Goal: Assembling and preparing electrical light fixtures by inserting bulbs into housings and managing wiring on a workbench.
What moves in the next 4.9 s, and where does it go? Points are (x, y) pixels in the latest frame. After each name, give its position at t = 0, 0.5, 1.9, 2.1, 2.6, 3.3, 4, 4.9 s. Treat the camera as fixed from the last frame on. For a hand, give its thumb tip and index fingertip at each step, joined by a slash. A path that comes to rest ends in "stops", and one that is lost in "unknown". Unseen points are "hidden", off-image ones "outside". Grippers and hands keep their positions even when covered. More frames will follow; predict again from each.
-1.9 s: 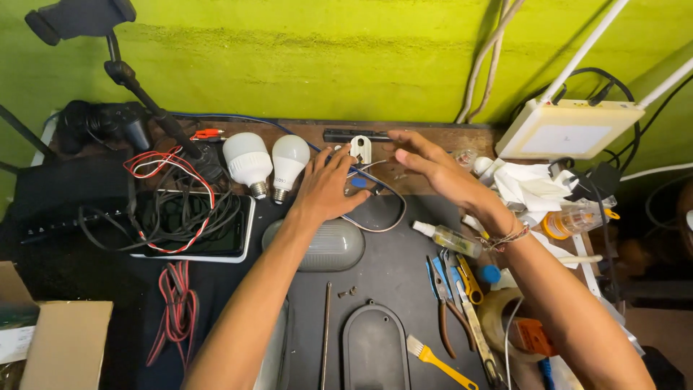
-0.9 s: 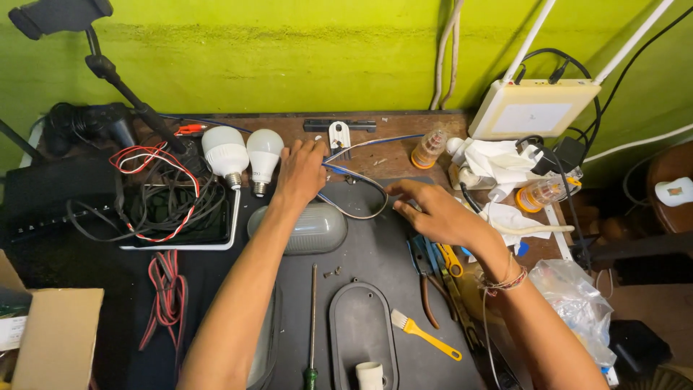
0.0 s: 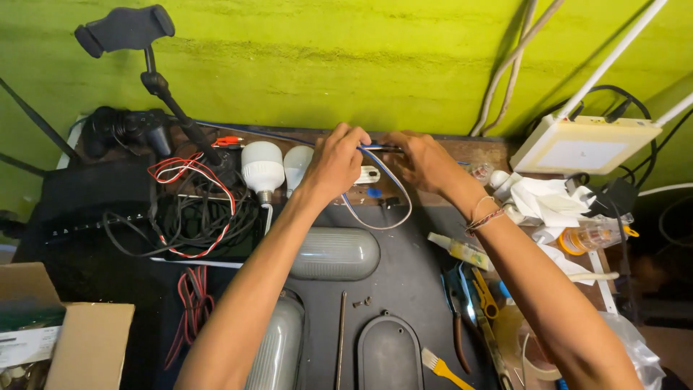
blue and white wire: (374, 147) (341, 115) (318, 142) (312, 142) (322, 132) (323, 114) (328, 128) (320, 123)
slim black flashlight: (379, 155) (379, 155) (379, 155) (379, 155) (351, 157) (354, 150) (355, 147) (365, 151)
left hand: (354, 152)/(366, 142) (325, 135)/(298, 127) (306, 123)/(305, 127) (298, 110)/(305, 111) (313, 125)/(328, 87) (295, 111)/(276, 118) (286, 123)/(267, 123) (352, 163)/(355, 160)
right hand: (388, 158)/(381, 146) (411, 128)/(407, 109) (399, 158)/(403, 137) (399, 156)/(403, 138) (365, 148)/(365, 142) (376, 155)/(381, 143) (368, 143)/(381, 134) (397, 157)/(390, 153)

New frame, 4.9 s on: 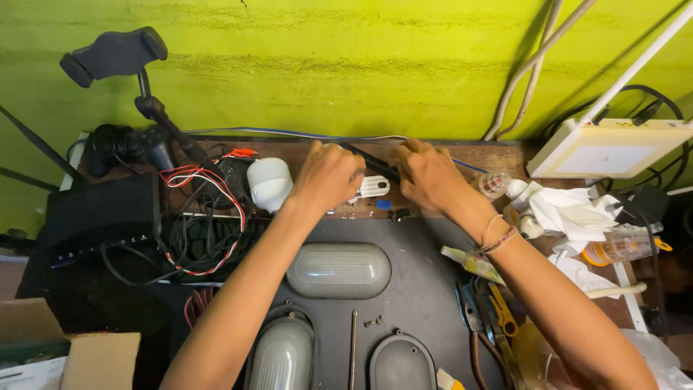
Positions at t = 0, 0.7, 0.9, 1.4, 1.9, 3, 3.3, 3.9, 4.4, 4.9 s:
black oval fixture rim: (281, 358) (281, 358) (281, 358) (281, 358) (281, 358) (281, 358) (281, 358) (281, 358) (295, 365) (297, 360)
left hand: (358, 175)/(361, 172) (360, 222)/(353, 207) (399, 226)/(401, 196) (387, 235)/(394, 205) (422, 219)/(428, 206) (387, 265)/(389, 243) (311, 354)/(292, 318) outside outside outside
right hand: (406, 169)/(397, 164) (437, 217)/(428, 207) (455, 222)/(440, 219) (499, 223)/(456, 213) (455, 224)/(442, 199) (401, 251)/(396, 240) (315, 335)/(303, 326) (302, 382)/(283, 330) (303, 372)/(283, 326) (310, 372)/(292, 318)

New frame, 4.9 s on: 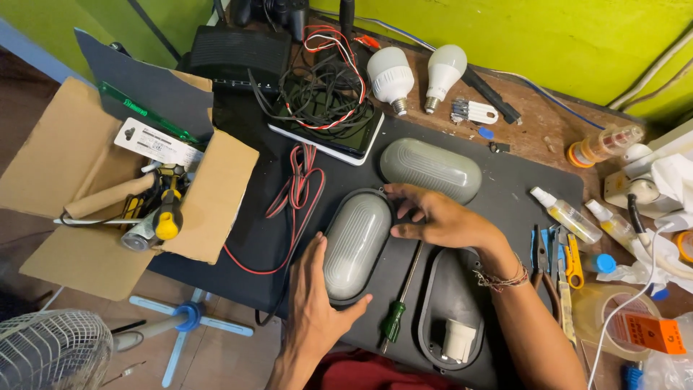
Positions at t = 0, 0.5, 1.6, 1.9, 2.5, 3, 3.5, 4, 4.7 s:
black oval fixture rim: (355, 247) (353, 247) (423, 269) (447, 287) (460, 302) (510, 275) (541, 130) (502, 119) (514, 132)
left hand: (367, 294)/(322, 240) (368, 300)/(313, 239) (434, 328)/(400, 277) (460, 353)/(429, 279) (464, 376)/(433, 286) (530, 319)/(516, 222) (596, 148)/(537, 89) (539, 94)/(503, 90) (553, 110)/(516, 101)
right hand: (393, 233)/(383, 190) (393, 232)/(382, 196) (462, 225)/(458, 210) (493, 246)/(494, 238) (493, 251)/(518, 262) (566, 237)/(582, 256) (587, 178)/(570, 185) (529, 159)/(543, 138) (546, 148)/(548, 135)

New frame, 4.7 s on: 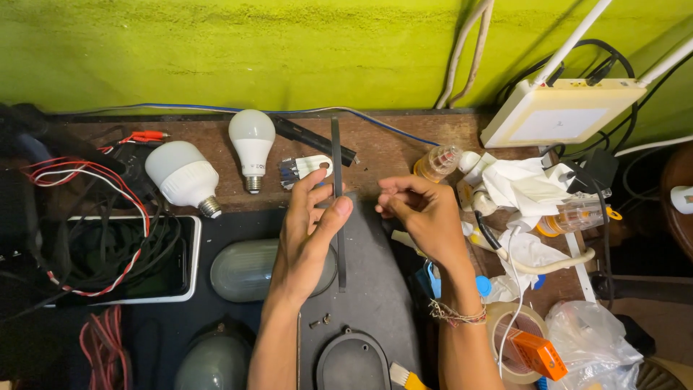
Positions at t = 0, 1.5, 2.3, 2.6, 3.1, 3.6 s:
black oval fixture rim: (339, 204) outside outside (344, 368) (312, 274) (305, 276)
left hand: (347, 201)/(326, 172) outside outside outside/(299, 291) (342, 293)/(274, 206) (342, 282)/(267, 216)
right hand: (383, 201)/(380, 185) outside outside (546, 328)/(544, 300) (361, 214)/(360, 202) (348, 200)/(345, 188)

